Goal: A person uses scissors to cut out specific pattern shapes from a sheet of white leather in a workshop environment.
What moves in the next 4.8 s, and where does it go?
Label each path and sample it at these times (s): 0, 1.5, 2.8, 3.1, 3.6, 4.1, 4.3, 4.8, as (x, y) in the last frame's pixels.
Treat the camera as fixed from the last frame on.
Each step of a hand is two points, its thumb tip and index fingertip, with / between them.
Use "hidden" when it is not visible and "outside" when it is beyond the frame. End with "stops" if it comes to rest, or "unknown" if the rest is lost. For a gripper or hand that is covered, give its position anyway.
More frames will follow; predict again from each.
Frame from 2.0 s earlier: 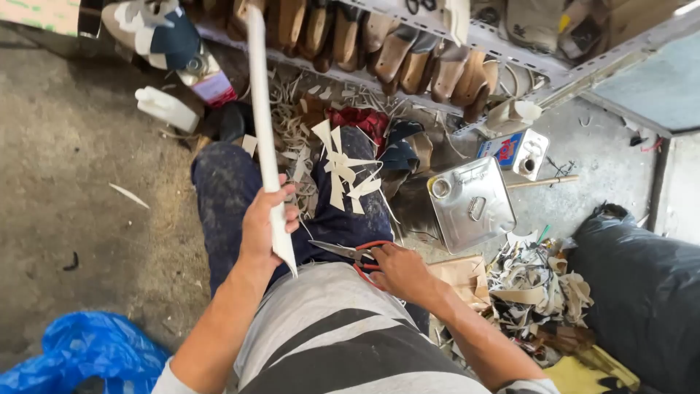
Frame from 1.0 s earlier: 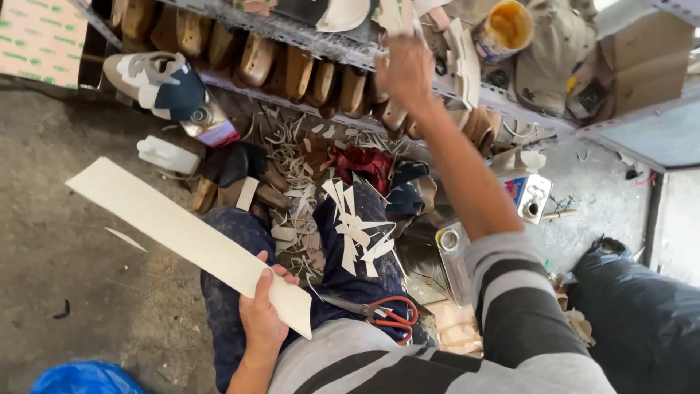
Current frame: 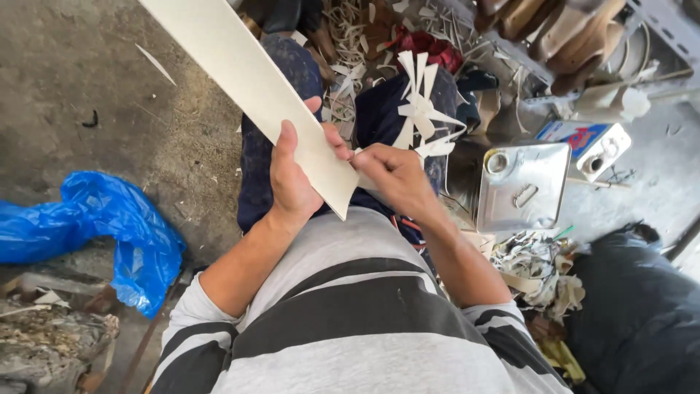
red-handled scissors: (407, 227) (407, 227) (407, 227) (407, 227) (407, 227) (407, 227) (382, 201) (420, 216)
long white leather strip: (254, 88) (289, 124) (291, 127) (293, 127) (295, 127) (290, 127) (280, 124) (291, 126)
curved white pattern template: (361, 175) (374, 150) (309, 171) (309, 169) (314, 168) (310, 173) (288, 169) (280, 187)
left hand: (282, 124)/(317, 101) (332, 187)/(329, 177) (322, 199)/(327, 184) (324, 188)/(328, 181) (321, 188)/(328, 177) (303, 160)/(305, 155) (283, 152)/(286, 150) (277, 177)/(274, 182)
right hand: (356, 157)/(349, 166) (394, 151)/(396, 122) (318, 167)/(320, 159) (316, 166)/(319, 156) (356, 136)/(348, 129) (319, 175)/(324, 172) (373, 205)/(378, 195) (411, 243)/(421, 235)

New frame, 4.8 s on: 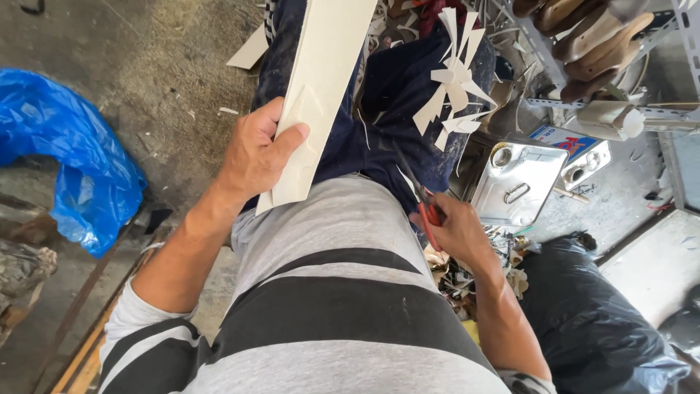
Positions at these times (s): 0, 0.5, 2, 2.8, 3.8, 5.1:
red-handled scissors: (421, 197) (319, 149) (306, 140) (306, 157) (366, 225) (485, 190)
long white leather strip: (323, 71) (306, 72) (311, 81) (323, 90) (366, 107) (366, 107)
curved white pattern template: (301, 140) (283, 147) (288, 158) (292, 184) (300, 208) (366, 85)
short stack of white leather pieces: hidden hidden hidden hidden (295, 213) (352, 69)
left hand: (300, 129)/(295, 133) (287, 128)/(282, 132) (293, 139)/(293, 144) (302, 163)/(306, 164) (316, 187)/(324, 171) (388, 104)/(378, 97)
right hand: (416, 223)/(427, 217) (336, 191)/(345, 185) (320, 181)/(335, 183) (322, 195)/(348, 199) (364, 229)/(381, 241) (412, 181)/(399, 168)

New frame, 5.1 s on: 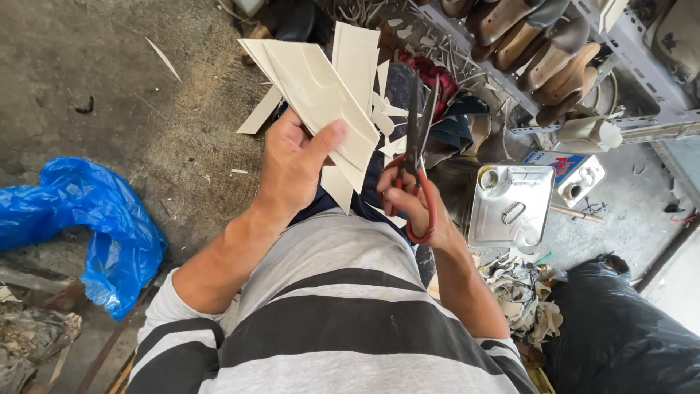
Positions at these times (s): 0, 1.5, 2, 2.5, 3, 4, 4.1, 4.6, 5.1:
red-handled scissors: (413, 164) (389, 202) (387, 204) (387, 206) (391, 210) (392, 216) (393, 214) (397, 214) (398, 218)
curved white pattern template: (323, 109) (341, 117) (345, 124) (346, 126) (349, 130) (356, 146) (355, 145) (357, 148) (354, 156)
short stack of white leather pieces: (310, 98) (345, 108) (349, 118) (348, 120) (351, 125) (357, 143) (356, 141) (357, 144) (350, 157)
left hand: (341, 120)/(335, 118) (357, 145)/(341, 112) (360, 152)/(341, 125) (359, 156)/(343, 127) (355, 155)/(338, 131) (366, 175)/(356, 149) (363, 171)/(353, 146) (365, 172)/(357, 143) (362, 171)/(358, 152)
right hand: (386, 192)/(377, 186) (372, 230)/(370, 220) (371, 229)/(366, 218) (374, 233)/(380, 231) (377, 232)/(386, 238) (372, 230)/(383, 231) (373, 230)/(374, 231) (374, 224)/(397, 235) (373, 232)/(396, 236)

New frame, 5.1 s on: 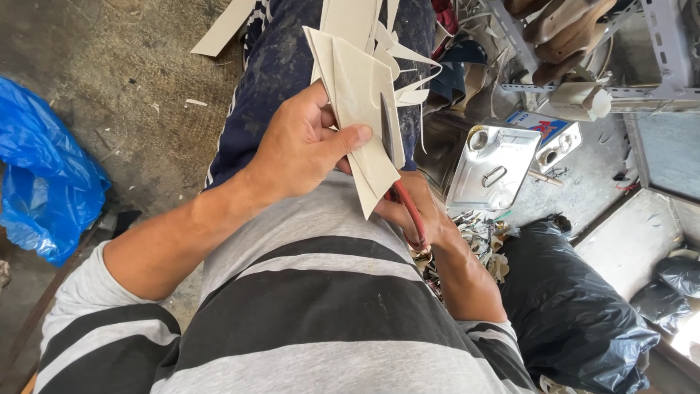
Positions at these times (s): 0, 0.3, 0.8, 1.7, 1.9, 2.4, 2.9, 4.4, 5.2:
red-handled scissors: (398, 188) (402, 188) (408, 192) (409, 150) (403, 142) (420, 132) (428, 122) (397, 159) (394, 159)
curved white pattern template: (360, 112) (359, 111) (360, 118) (372, 133) (367, 129) (384, 124) (392, 110) (372, 105) (370, 100)
short stack of white leather pieces: (355, 112) (355, 113) (353, 123) (365, 136) (362, 132) (380, 128) (388, 116) (366, 107) (365, 104)
left hand: (370, 133)/(365, 106) (368, 133)/(363, 107) (368, 138)/(358, 122) (381, 147)/(367, 138) (377, 142)/(363, 131) (395, 132)/(383, 126) (400, 122)/(386, 121) (373, 126)/(365, 134) (375, 114)/(364, 125)
right hand: (370, 203)/(394, 207) (374, 205)/(395, 208) (383, 209)/(387, 206) (367, 192)/(361, 186) (366, 195)/(359, 188) (369, 191)/(359, 183) (377, 176)/(367, 159) (368, 180)/(379, 183) (381, 183)/(396, 194)

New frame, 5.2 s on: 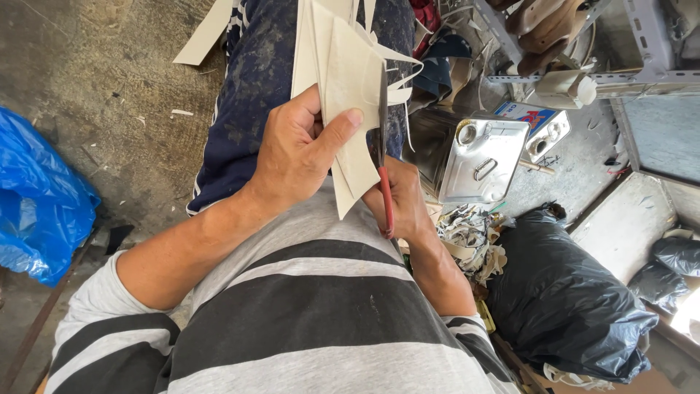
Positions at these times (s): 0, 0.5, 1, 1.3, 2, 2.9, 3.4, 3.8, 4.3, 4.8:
red-handled scissors: (382, 159) (380, 161) (383, 182) (386, 182) stops
curved white pattern template: (352, 101) (354, 103) (339, 136) (337, 140) (336, 137) (348, 149) (349, 146) (351, 149) (352, 148) (354, 143)
short stack of white leather pieces: (347, 105) (349, 108) (341, 134) (340, 138) (341, 135) (348, 147) stops
left hand: (358, 115)/(348, 127) (366, 116)/(352, 131) (343, 149)/(312, 162) (342, 152)/(314, 165) (341, 141)/(318, 162) (350, 155)/(331, 172) (349, 153)/(334, 172) (357, 159)/(342, 180) (355, 157)/(352, 171) (372, 158)/(374, 174)
right hand: (370, 183)/(386, 194) (358, 177)/(364, 191) (375, 215)/(365, 203) (375, 216)/(375, 204) (382, 208)/(393, 210) (375, 217)/(369, 199) (374, 218)/(378, 212) (371, 222)/(365, 213) stops

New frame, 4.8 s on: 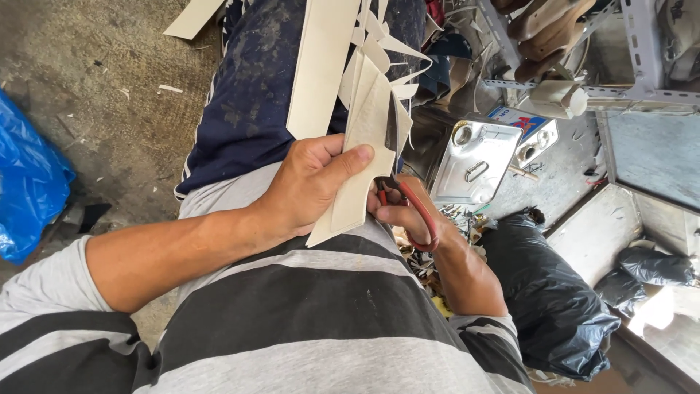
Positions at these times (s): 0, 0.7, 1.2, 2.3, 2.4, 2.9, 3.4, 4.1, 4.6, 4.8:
red-handled scissors: (392, 181) (388, 171) (404, 130) (409, 134) (416, 141) (473, 123) (494, 100) (481, 113) (482, 120) (433, 106)
curved white pattern template: (365, 138) (373, 123) (378, 129) (371, 119) (357, 76) (359, 88) (391, 144) (384, 157) (383, 161) (344, 89)
short stack of white leather pieces: (360, 143) (367, 128) (373, 135) (367, 127) (351, 80) (356, 94) (390, 149) (383, 160) (381, 164) (344, 96)
left hand: (382, 155)/(383, 172) (381, 136)/(388, 144) (391, 144)/(398, 156) (379, 125)/(389, 133) (361, 82)/(363, 104) (342, 76)/(320, 41) (368, 163)/(375, 153) (363, 174)/(358, 174) (363, 179)/(358, 183) (333, 118)/(328, 106)
right hand: (373, 216)/(368, 210) (361, 183)/(369, 192) (367, 175)/(368, 182) (371, 148)/(368, 152) (390, 157)/(371, 153) (417, 115)/(415, 112) (425, 114)/(430, 104) (415, 118)/(414, 117) (422, 118)/(419, 124) (402, 125)/(422, 126)

